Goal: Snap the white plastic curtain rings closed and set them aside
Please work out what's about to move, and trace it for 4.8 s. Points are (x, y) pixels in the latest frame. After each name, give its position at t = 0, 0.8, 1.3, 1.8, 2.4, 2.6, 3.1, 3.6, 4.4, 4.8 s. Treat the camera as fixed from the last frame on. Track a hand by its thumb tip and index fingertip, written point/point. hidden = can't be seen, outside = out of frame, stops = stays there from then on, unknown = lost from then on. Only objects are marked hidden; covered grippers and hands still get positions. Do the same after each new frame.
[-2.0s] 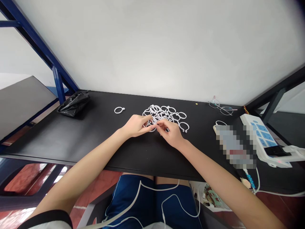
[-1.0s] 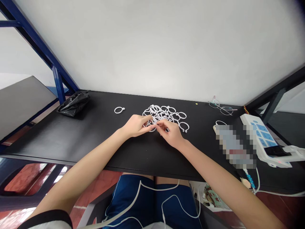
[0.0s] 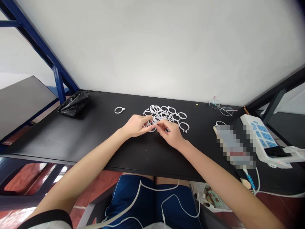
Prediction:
white plastic curtain ring: (153, 123) (154, 123) (154, 123) (154, 122) (154, 123) (154, 122) (152, 124) (150, 122) (128, 111) (125, 110)
left hand: (155, 125)/(150, 124) (155, 125)/(150, 124) (155, 125)/(150, 125) (155, 125)/(149, 125) (155, 125)/(150, 125) (154, 124)/(149, 125) (149, 122)/(150, 127) (149, 120)/(147, 124) (135, 113)/(128, 112) (131, 110)/(125, 108)

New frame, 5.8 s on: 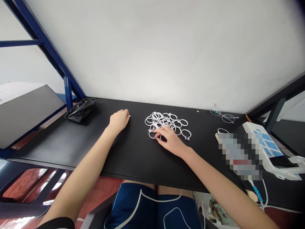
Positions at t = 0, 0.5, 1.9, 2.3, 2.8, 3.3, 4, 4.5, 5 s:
left hand: (129, 116)/(127, 117) (128, 117)/(127, 118) (129, 117)/(128, 117) (135, 113)/(134, 115) (157, 129)/(157, 130) (157, 128)/(156, 130) (156, 127)/(153, 126) stops
right hand: (158, 137)/(152, 133) (155, 141)/(154, 138) (159, 133)/(159, 137) (158, 134)/(158, 138) (158, 134)/(159, 138) (158, 134)/(157, 137) (157, 136)/(157, 136) (160, 137)/(160, 133) (160, 135)/(165, 141)

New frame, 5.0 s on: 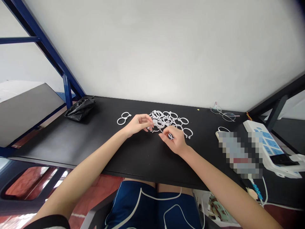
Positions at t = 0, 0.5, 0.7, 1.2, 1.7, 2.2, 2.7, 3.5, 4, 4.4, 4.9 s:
left hand: (155, 124)/(152, 124) (155, 134)/(158, 131) (155, 134)/(158, 131) (156, 134)/(156, 132) stops
right hand: (160, 134)/(166, 139) (160, 131)/(159, 130) stops

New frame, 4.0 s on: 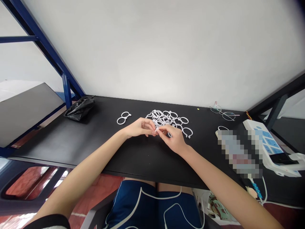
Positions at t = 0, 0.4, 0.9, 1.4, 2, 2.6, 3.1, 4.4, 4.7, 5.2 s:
white plastic curtain ring: (157, 129) (156, 129) (156, 129) (156, 129) (154, 130) (154, 131) (154, 131) (132, 118) (132, 118) (130, 119)
left hand: (156, 134)/(154, 131) (156, 134)/(154, 131) (156, 135)/(154, 131) (157, 135)/(154, 132) (156, 139)/(160, 129) (155, 141)/(161, 130) (156, 141)/(160, 130) (137, 119)/(131, 116) (136, 119)/(130, 117) (148, 124)/(147, 118)

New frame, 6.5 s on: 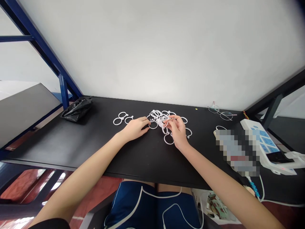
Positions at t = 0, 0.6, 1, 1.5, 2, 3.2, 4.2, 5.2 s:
white plastic curtain ring: (165, 123) (165, 123) (164, 123) (165, 122) (165, 122) (164, 123) (162, 124) (156, 128)
left hand: (148, 127)/(150, 126) (149, 127)/(150, 126) (149, 128)/(151, 126) (148, 127)/(150, 126) (148, 128)/(150, 126) (148, 127)/(150, 126) (152, 124)/(154, 119) (159, 135)/(159, 123)
right hand: (170, 121)/(170, 119) (168, 122)/(168, 120) (167, 122)/(168, 121) (168, 121)/(169, 121) (168, 121)/(169, 121) (166, 123)/(166, 122) (164, 123)/(166, 123) (161, 132)/(158, 129)

